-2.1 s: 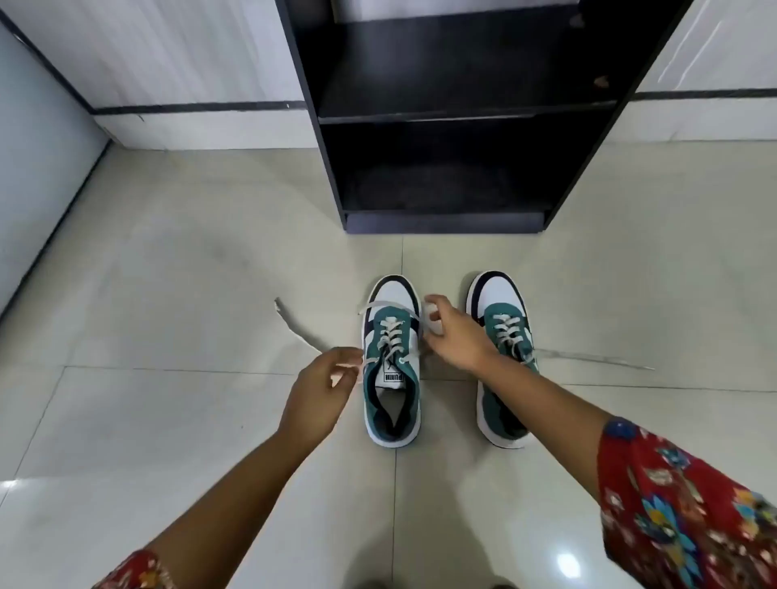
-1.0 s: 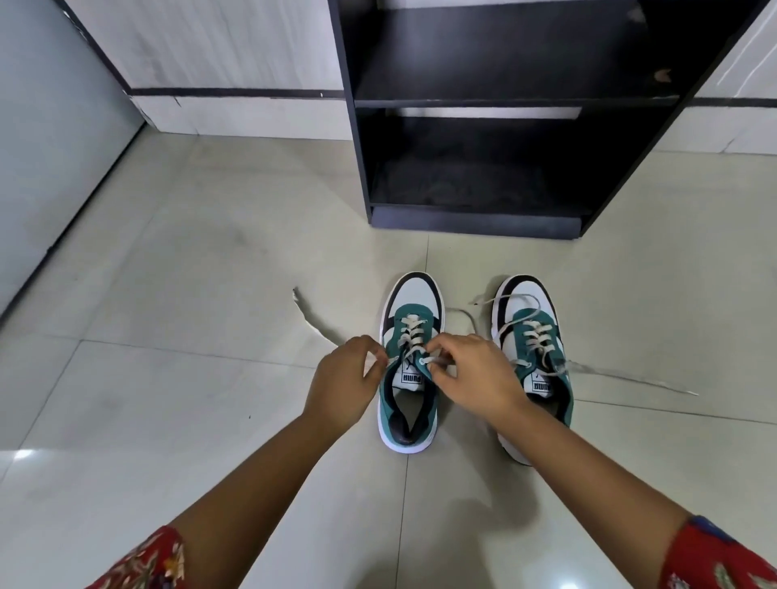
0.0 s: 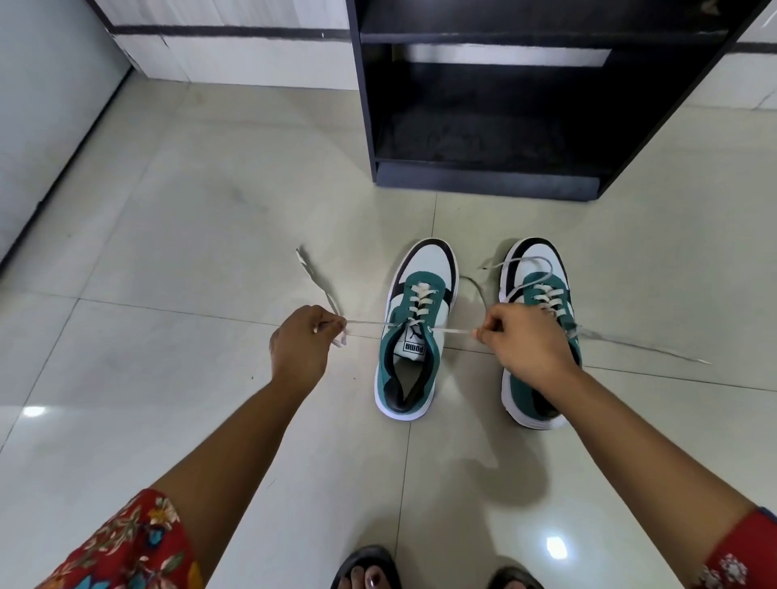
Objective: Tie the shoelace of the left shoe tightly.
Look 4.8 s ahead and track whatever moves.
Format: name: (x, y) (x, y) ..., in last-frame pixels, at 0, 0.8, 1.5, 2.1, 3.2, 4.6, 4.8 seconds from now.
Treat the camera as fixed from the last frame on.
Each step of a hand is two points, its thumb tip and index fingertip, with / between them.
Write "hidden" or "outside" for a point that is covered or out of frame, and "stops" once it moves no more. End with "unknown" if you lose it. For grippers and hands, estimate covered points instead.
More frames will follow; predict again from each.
left hand: (337, 320)/(341, 330) (392, 307)/(407, 321) (383, 307)/(401, 313) (394, 282)/(397, 293) (360, 258)/(333, 297) (373, 330)/(371, 332) (389, 328)/(394, 314)
right hand: (474, 327)/(485, 337) (444, 315)/(433, 331) (443, 306)/(442, 301) (414, 309)/(430, 324) (497, 261)/(526, 288) (478, 348)/(478, 365) (446, 345)/(452, 332)

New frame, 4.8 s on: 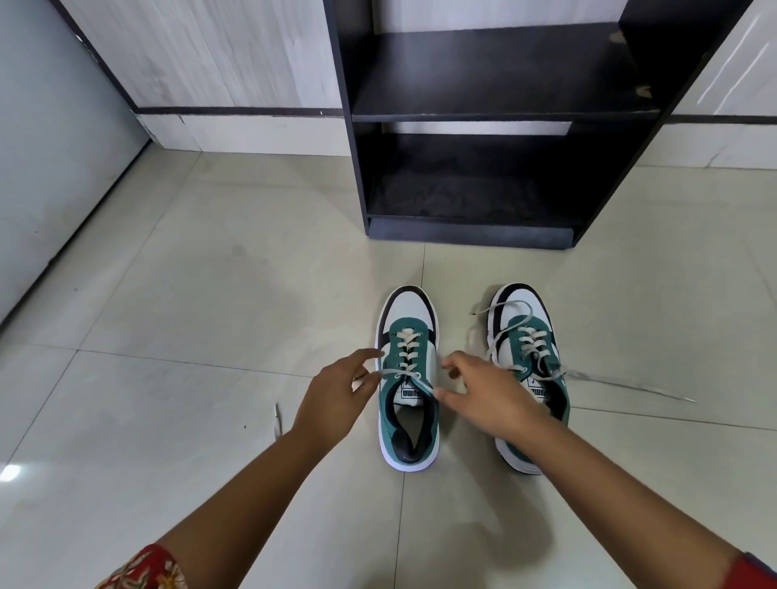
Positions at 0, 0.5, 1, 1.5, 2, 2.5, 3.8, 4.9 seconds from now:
left hand: (379, 371)/(384, 357) (375, 367)/(380, 371) (362, 333)/(373, 351) (396, 343)/(407, 341) (399, 345)/(397, 349) (391, 365)/(400, 354) (359, 359)/(361, 362) (394, 375)/(377, 370)
right hand: (435, 387)/(441, 374) (439, 374)/(443, 379) (433, 344)/(422, 365) (415, 346)/(415, 336) (405, 348)/(403, 346) (407, 344)/(400, 346) (455, 376)/(473, 403) (420, 405)/(437, 379)

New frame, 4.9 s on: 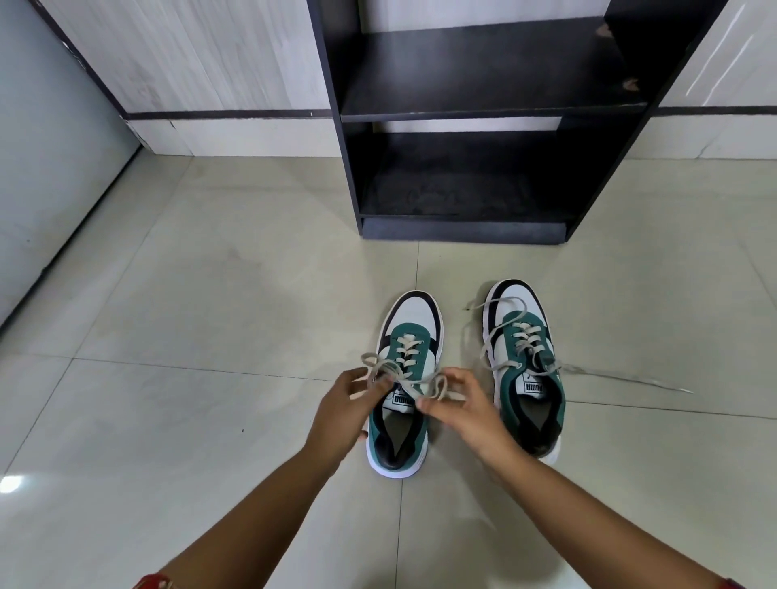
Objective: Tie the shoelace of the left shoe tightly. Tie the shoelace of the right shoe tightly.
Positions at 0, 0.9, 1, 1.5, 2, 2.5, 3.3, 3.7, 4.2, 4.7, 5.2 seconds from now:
teal and white laced sneaker: (403, 384) (383, 362) stops
teal and white laced sneaker: (523, 370) (523, 370) (523, 370) (519, 386) stops
left hand: (389, 374)/(372, 370) (469, 371)/(483, 356) (477, 368)/(489, 352) (501, 381)/(504, 375) (506, 371)/(506, 365) (460, 367)/(453, 378) (499, 357)/(488, 384) (486, 365)/(486, 372) (474, 357)/(479, 380) (529, 355)/(510, 371) (502, 352)/(512, 354)
right hand: (416, 403)/(432, 377) (544, 386)/(572, 351) (532, 399)/(562, 358) (561, 394)/(549, 369) (554, 391)/(548, 385) (597, 410)/(601, 418) (571, 384)/(551, 417) (572, 389)/(567, 388) (564, 382)/(555, 379) (555, 370)/(550, 369) (569, 379)/(560, 376)

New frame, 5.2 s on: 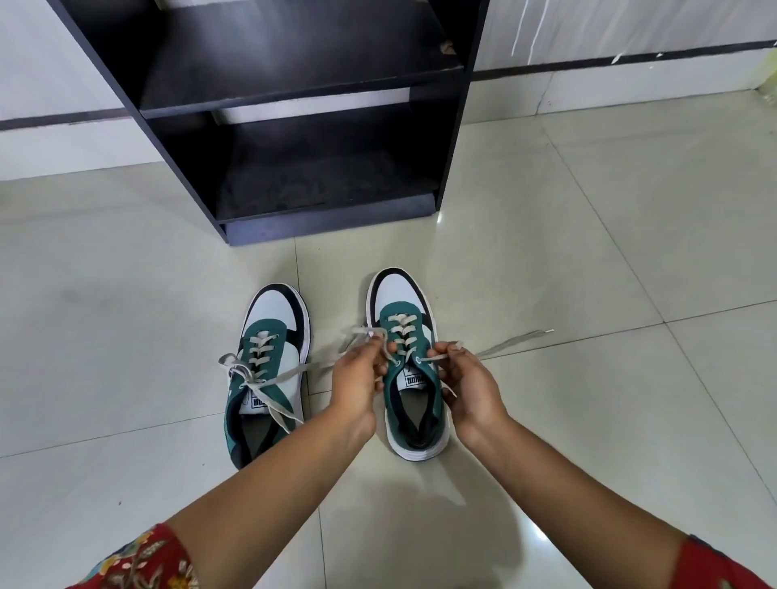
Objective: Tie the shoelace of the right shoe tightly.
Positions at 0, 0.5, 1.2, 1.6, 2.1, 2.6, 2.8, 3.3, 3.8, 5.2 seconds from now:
left hand: (382, 338)/(391, 338) (367, 357)/(378, 353) (392, 345)/(410, 354) (400, 354)/(410, 363) (394, 333)/(390, 355) (337, 327)/(323, 350) (330, 376)/(330, 355) (372, 358)/(369, 358) (386, 361)/(389, 354) (388, 323)/(407, 329)
right hand: (448, 347)/(437, 348) (451, 368)/(447, 363) (417, 347)/(398, 352) (416, 353)/(417, 362) (410, 373)/(401, 335) (472, 303)/(499, 337) (488, 378)/(497, 379) (448, 352)/(452, 360) (426, 370)/(424, 366) (431, 333)/(408, 329)

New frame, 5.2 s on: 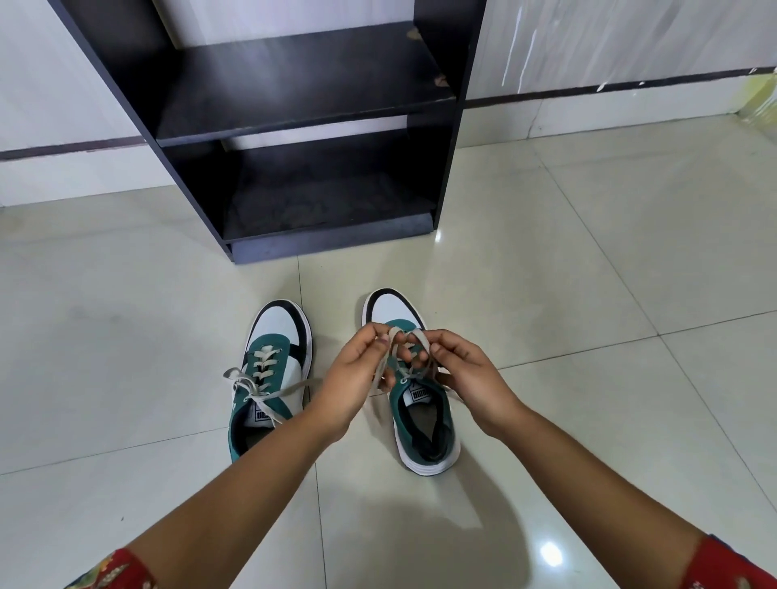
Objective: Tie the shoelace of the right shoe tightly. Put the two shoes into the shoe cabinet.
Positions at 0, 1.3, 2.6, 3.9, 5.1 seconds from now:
teal and white laced sneaker: (412, 381) (407, 383) (409, 383) (411, 385) (380, 388)
left hand: (388, 335)/(406, 340) (388, 368)/(405, 357) (365, 358)/(358, 358) (372, 380)/(371, 371) (310, 472)/(290, 437)
right hand: (429, 344)/(407, 341) (407, 347)/(404, 362) (451, 373)/(449, 380) (448, 359)/(449, 374) (381, 449)/(382, 412)

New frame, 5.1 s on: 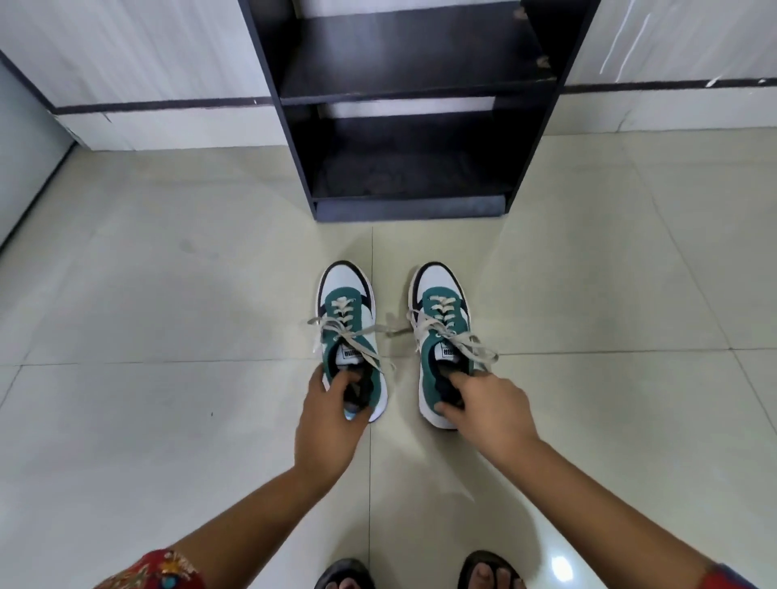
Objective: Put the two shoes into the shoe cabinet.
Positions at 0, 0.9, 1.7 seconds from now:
teal and white laced sneaker: (348, 341) (323, 140) outside
teal and white laced sneaker: (443, 344) (453, 150) outside
left hand: (374, 403)/(360, 372) (344, 258)/(294, 248) outside
right hand: (438, 395)/(442, 366) (495, 280)/(508, 254) outside

